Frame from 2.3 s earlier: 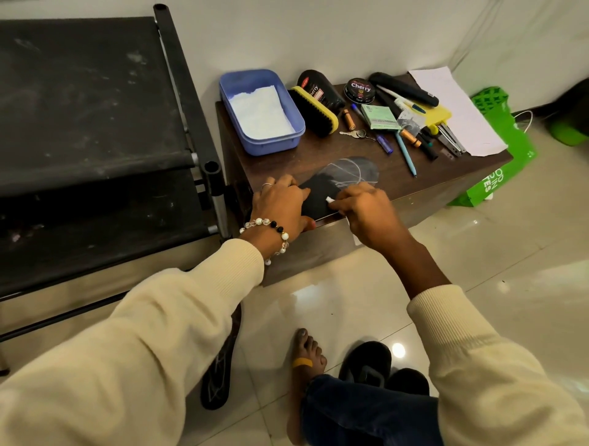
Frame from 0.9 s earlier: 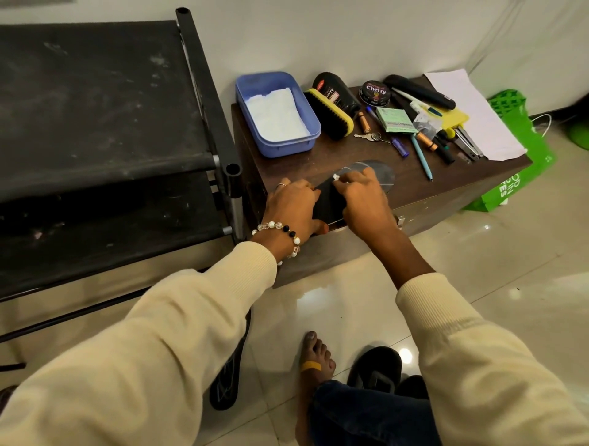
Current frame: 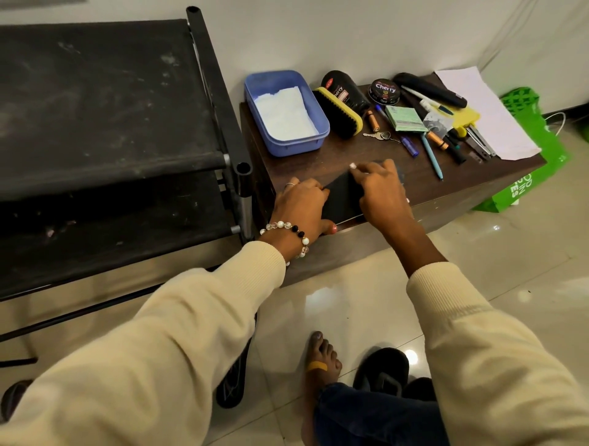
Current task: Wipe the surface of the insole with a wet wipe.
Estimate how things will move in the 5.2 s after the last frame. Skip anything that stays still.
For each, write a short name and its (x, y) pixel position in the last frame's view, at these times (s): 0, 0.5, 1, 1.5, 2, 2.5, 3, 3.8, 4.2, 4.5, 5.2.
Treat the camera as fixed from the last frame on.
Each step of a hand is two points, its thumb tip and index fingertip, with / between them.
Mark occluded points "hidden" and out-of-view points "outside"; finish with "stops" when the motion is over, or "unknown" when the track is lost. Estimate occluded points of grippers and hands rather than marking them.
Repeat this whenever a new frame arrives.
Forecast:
black insole: (341, 196) (341, 197) (340, 197) (340, 198) (337, 198) (338, 198) (340, 198) (348, 195) (359, 184) (359, 184) (344, 196)
white wet wipe: (354, 167) (410, 205) (365, 167) (420, 195) (345, 174) (435, 216) (437, 221) (385, 216) (371, 230) (369, 221) (422, 211)
left hand: (338, 222)/(325, 188) (338, 222)/(325, 189) (338, 222)/(326, 188) (338, 223)/(327, 187) (338, 222)/(326, 188) (338, 222)/(327, 187) (338, 223)/(326, 187) (357, 199)/(342, 178) (351, 193)/(347, 186) (342, 189)/(353, 185) (348, 218)/(330, 183)
right hand: (365, 187)/(357, 157) (371, 185)/(366, 164) (370, 172)/(365, 161) (372, 182)/(367, 156) (366, 201)/(347, 167) (381, 204)/(366, 171) (382, 209)/(373, 180) (387, 190)/(385, 184) (367, 208)/(363, 205) (376, 193)/(370, 182) (424, 185)/(430, 179)

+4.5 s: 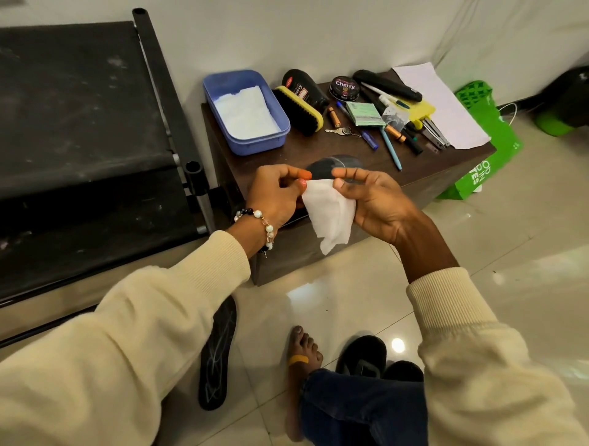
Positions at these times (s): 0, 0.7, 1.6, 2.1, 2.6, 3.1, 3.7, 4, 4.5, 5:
black insole: (315, 173) (304, 190) stops
white wet wipe: (329, 212) (382, 201) (350, 179) (347, 187) (338, 178) (333, 172) (336, 169) (338, 166) (332, 162) (324, 158)
left hand: (302, 184)/(311, 178) (311, 211)/(293, 179) (303, 217)/(289, 182) stops
right hand: (333, 185)/(329, 175) (382, 176)/(387, 170) (361, 203)/(354, 169) (356, 201)/(356, 185) (336, 199)/(337, 173) (341, 188)/(339, 165) (339, 184)/(335, 162) (346, 177)/(347, 159) (341, 171)/(339, 149) (326, 172)/(326, 160)

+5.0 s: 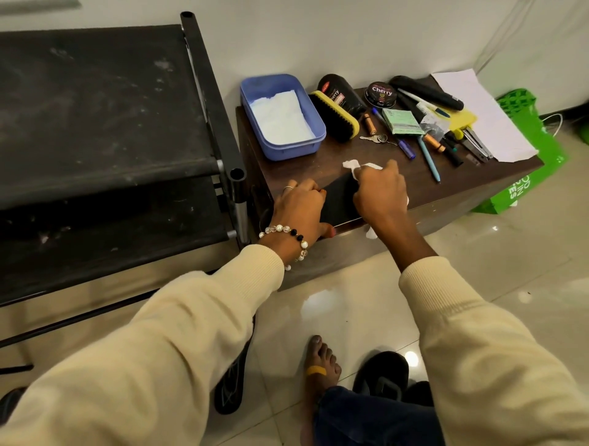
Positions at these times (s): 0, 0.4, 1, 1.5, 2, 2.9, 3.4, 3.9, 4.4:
white wet wipe: (360, 167) (343, 175) (394, 200) (376, 172) (391, 204) (395, 201) (379, 244) (366, 177) (379, 195)
left hand: (335, 226)/(322, 191) (336, 225)/(322, 191) (337, 224)/(321, 190) (336, 223)/(322, 191) (336, 224)/(321, 189) (332, 233)/(326, 187) (318, 233)/(321, 186) (305, 247)/(288, 206) (307, 249)/(290, 209)
right hand: (362, 182)/(362, 169) (354, 194)/(340, 167) (399, 192)/(401, 185) (366, 188)/(365, 168) (391, 194)/(381, 165) (409, 186)/(398, 167) (373, 213)/(365, 215) (359, 198)/(356, 180) (371, 215)/(370, 201)

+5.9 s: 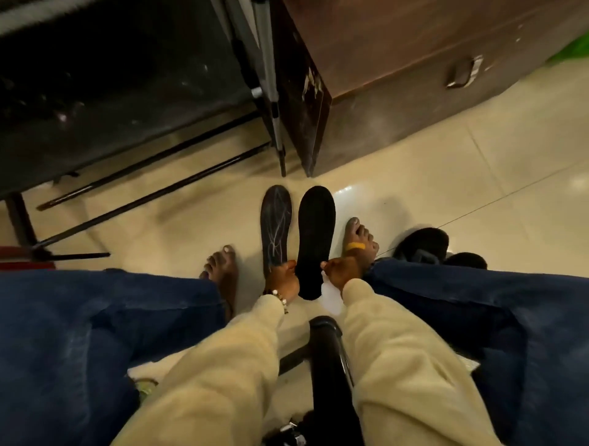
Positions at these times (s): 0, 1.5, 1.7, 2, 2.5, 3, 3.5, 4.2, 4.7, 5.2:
black insole with white scribbles: (275, 237) (284, 224) (293, 218) (307, 224) (431, 42) outside outside outside stops
white wet wipe: (331, 295) (293, 261) (311, 255) (352, 255) (425, 153) (397, 75) (449, 48) (416, 69) (414, 87) (416, 70)
left hand: (293, 275)/(294, 261) (268, 240)/(266, 239) (278, 229)/(281, 227) (261, 216)/(278, 223) (310, 18)/(316, 25) (369, 79)/(334, 14) (353, 72)/(327, 30) (367, 26)/(365, 37) (346, 31)/(347, 48) (391, 10)/(386, 22)
right hand: (316, 263)/(324, 269) (298, 236)/(302, 238) (307, 230)/(312, 229) (332, 223)/(336, 231) (418, 84)/(408, 93) (413, 31)/(408, 36) (466, 7)/outside outside/(397, 3) (418, 80)/(396, 44) (412, 15)/outside

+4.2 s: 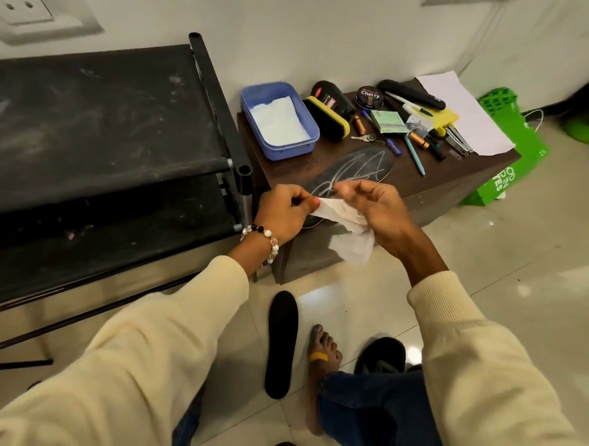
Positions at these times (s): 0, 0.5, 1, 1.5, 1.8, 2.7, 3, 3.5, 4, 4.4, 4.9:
white wet wipe: (350, 228) (350, 238) (348, 231) (356, 223) (336, 223) (322, 213) (320, 217) (312, 218) (303, 210) (298, 204) (302, 196)
left hand: (316, 199)/(316, 205) (303, 198)/(304, 208) (330, 196)/(328, 201) (308, 216)/(293, 203) (306, 221)/(290, 198) (305, 221)/(286, 194) (305, 221)/(285, 194) (310, 222)/(289, 197) (307, 221)/(289, 199) (306, 220)/(286, 198) (311, 220)/(287, 198)
right hand: (341, 192)/(334, 190) (351, 236)/(335, 212) (341, 202)/(335, 186) (346, 196)/(344, 193) (325, 208)/(320, 195) (329, 217)/(320, 211) (327, 215)/(316, 211) (308, 217)/(305, 199) (292, 212)/(296, 183) (290, 205)/(295, 177) (297, 195)/(307, 169)

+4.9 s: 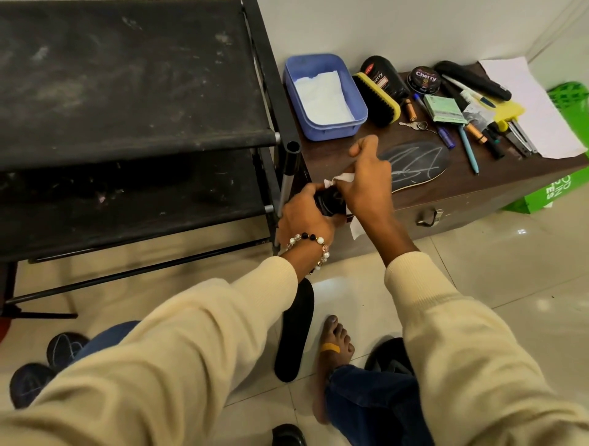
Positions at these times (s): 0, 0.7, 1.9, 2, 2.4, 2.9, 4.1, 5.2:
white wet wipe: (342, 182) (348, 187) (365, 226) (364, 227) (370, 225) (382, 221) (369, 227) (403, 229)
left hand: (350, 210)/(325, 182) (347, 210)/(325, 182) (347, 211)/(326, 188) (347, 210)/(327, 188) (344, 210)/(327, 187) (345, 211)/(328, 188) (347, 211)/(329, 192) (362, 209)/(341, 183)
right hand: (336, 181)/(352, 153) (339, 185)/(342, 174) (350, 181)/(343, 178) (348, 182)/(342, 179) (348, 179)/(344, 178) (354, 197)/(344, 194) (342, 185)/(330, 181) (371, 209)/(359, 207)

